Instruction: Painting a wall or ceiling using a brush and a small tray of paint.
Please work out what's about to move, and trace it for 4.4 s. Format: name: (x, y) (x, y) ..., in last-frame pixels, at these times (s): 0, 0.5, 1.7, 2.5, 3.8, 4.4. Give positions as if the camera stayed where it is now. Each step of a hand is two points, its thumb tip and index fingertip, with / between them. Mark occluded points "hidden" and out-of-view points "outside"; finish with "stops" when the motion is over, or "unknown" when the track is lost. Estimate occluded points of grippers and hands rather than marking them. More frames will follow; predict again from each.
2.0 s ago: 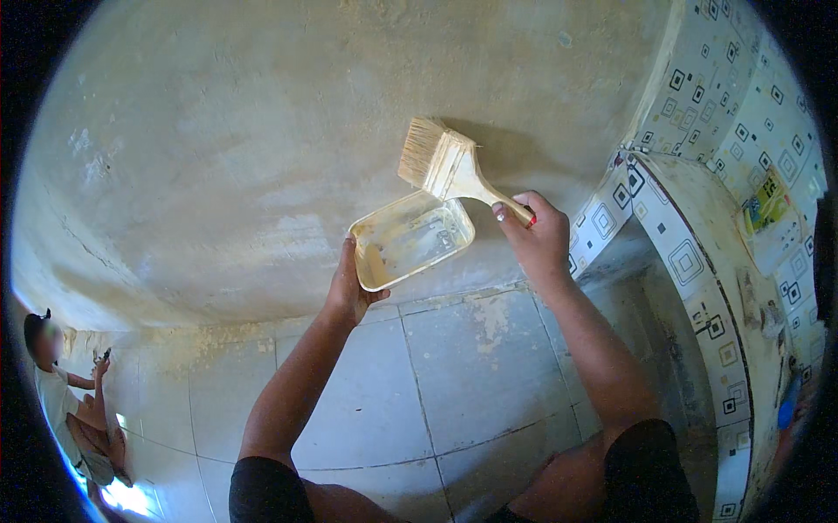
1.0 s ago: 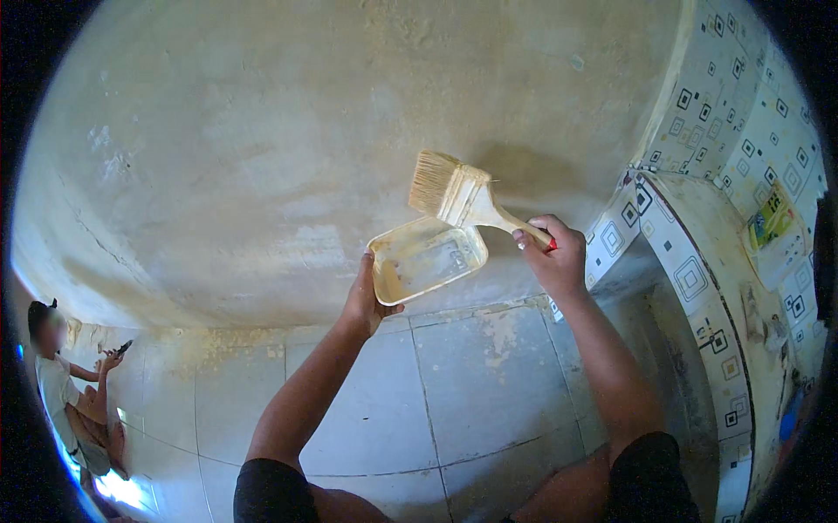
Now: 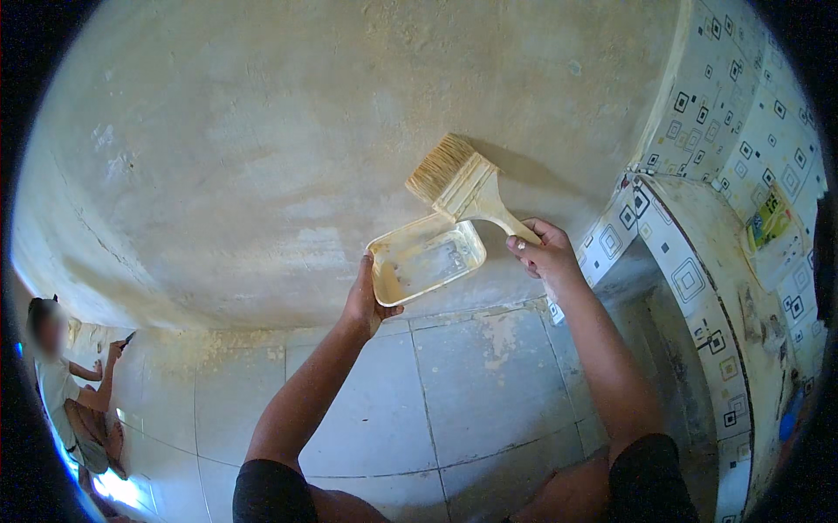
wide wooden paintbrush: (467, 188) (471, 191) (465, 208) (470, 202) (483, 200) (479, 189)
right hand: (509, 238)/(514, 239) (510, 239)/(523, 229) (505, 250)/(518, 248) (511, 246)/(523, 249) (512, 246)/(521, 243) (519, 229)/(536, 235)

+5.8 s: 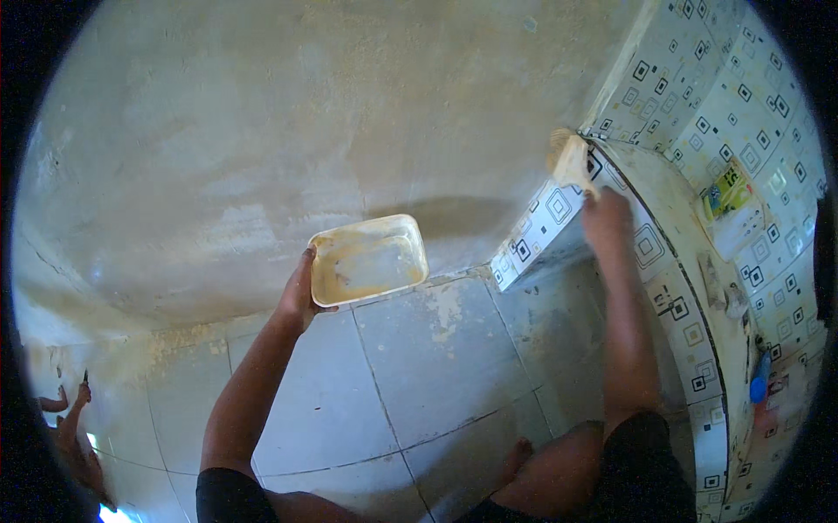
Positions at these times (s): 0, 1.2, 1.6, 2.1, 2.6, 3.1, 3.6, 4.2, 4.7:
wide wooden paintbrush: (572, 162) (515, 227) (369, 268) (511, 248) (364, 276) (517, 242) (462, 247) (394, 223) (304, 217)
small plastic paint tray: (368, 260) (389, 337) (386, 351) (389, 353) (388, 354) (385, 345) (385, 352) (381, 349) (366, 368)
left hand: (309, 247)/(336, 255) (352, 298)/(367, 308) (357, 314)/(367, 323) (362, 313)/(373, 324) (359, 311)/(370, 321) (353, 301)/(367, 311) (357, 304)/(368, 315) (352, 300)/(365, 314) (336, 324)/(350, 336)
right hand: (592, 195)/(602, 203) (514, 268)/(520, 269) (416, 302)/(423, 297) (515, 278)/(519, 281) (412, 309)/(419, 303) (524, 274)/(530, 278) (462, 285)/(469, 288) (418, 271)/(427, 280) (357, 259)/(370, 257)

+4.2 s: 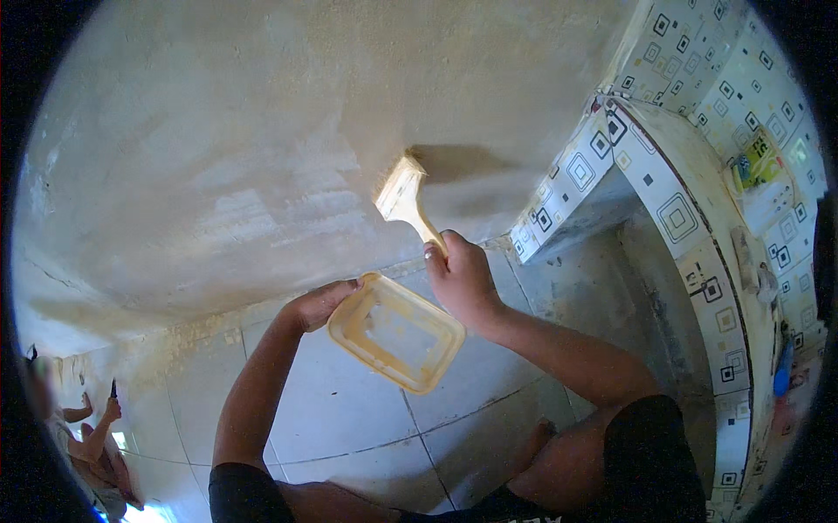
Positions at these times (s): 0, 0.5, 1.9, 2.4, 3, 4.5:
wide wooden paintbrush: (402, 196) (302, 197) (384, 255) (520, 228) (415, 259) (504, 245)
small plastic paint tray: (395, 332) (379, 353) (381, 351) (390, 344) (388, 350) (334, 319)
left hand: (362, 282)/(378, 295) (346, 308)/(362, 319) (341, 299)/(361, 308) (354, 296)/(371, 307) (352, 298)/(371, 310) (285, 287)/(310, 293)
right hand: (430, 247)/(441, 257) (362, 238)/(377, 235) (420, 280)/(428, 271) (517, 256)/(521, 260) (442, 285)/(449, 282) (512, 266)/(520, 267)

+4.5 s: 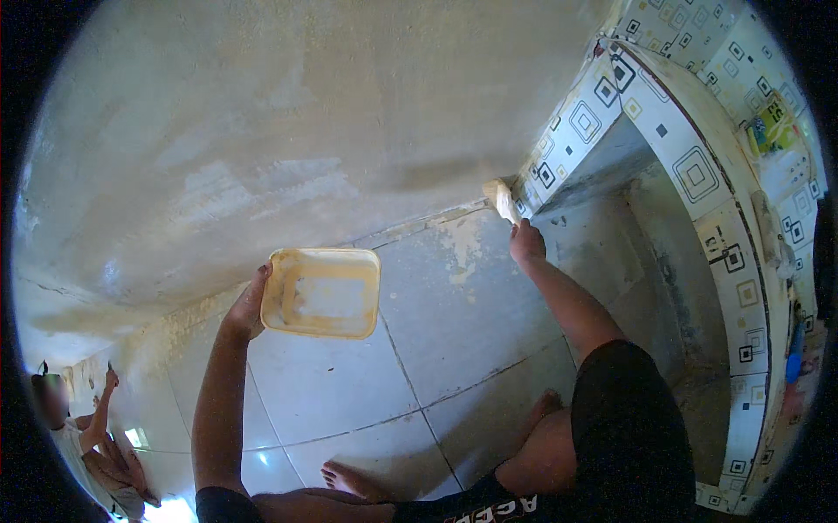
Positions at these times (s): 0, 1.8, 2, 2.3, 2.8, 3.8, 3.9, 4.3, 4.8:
wide wooden paintbrush: (504, 204) (446, 223) (487, 210) (490, 204) (427, 228) (416, 234) (463, 219) (397, 235) (468, 213)
right hand: (513, 227)/(521, 227) (452, 237)/(451, 248) (496, 222)/(493, 233) (483, 216)/(487, 227) (440, 242)/(440, 248) (430, 250)/(433, 256) (465, 235)/(466, 242) (407, 247)/(410, 253) (479, 227)/(482, 232)

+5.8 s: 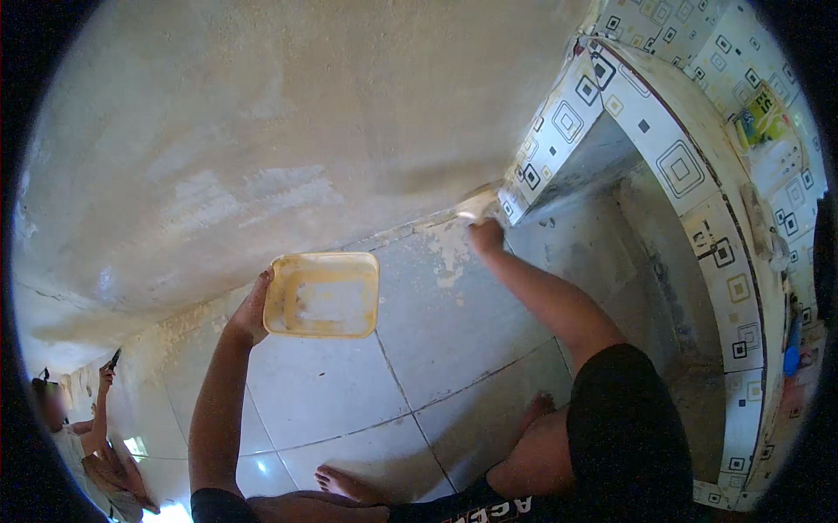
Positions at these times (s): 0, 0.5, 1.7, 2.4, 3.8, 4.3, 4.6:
wide wooden paintbrush: (477, 207) (427, 217) (310, 228) (493, 183) (529, 149) (527, 160) (506, 174)
small plastic paint tray: (322, 294) (320, 293) (320, 313) (328, 314) (333, 314) (336, 257) (336, 250)
left hand: (263, 267)/(294, 269) (265, 265)/(297, 269) (268, 277)/(296, 282) (274, 279)/(303, 284) (285, 277)/(311, 284) (277, 252)/(310, 254) (275, 250)/(306, 251)
right hand: (466, 227)/(472, 232) (459, 243)/(459, 233) (361, 259)/(362, 248) (483, 216)/(487, 214) (530, 193)/(542, 175) (522, 203)/(534, 184) (504, 210)/(512, 194)

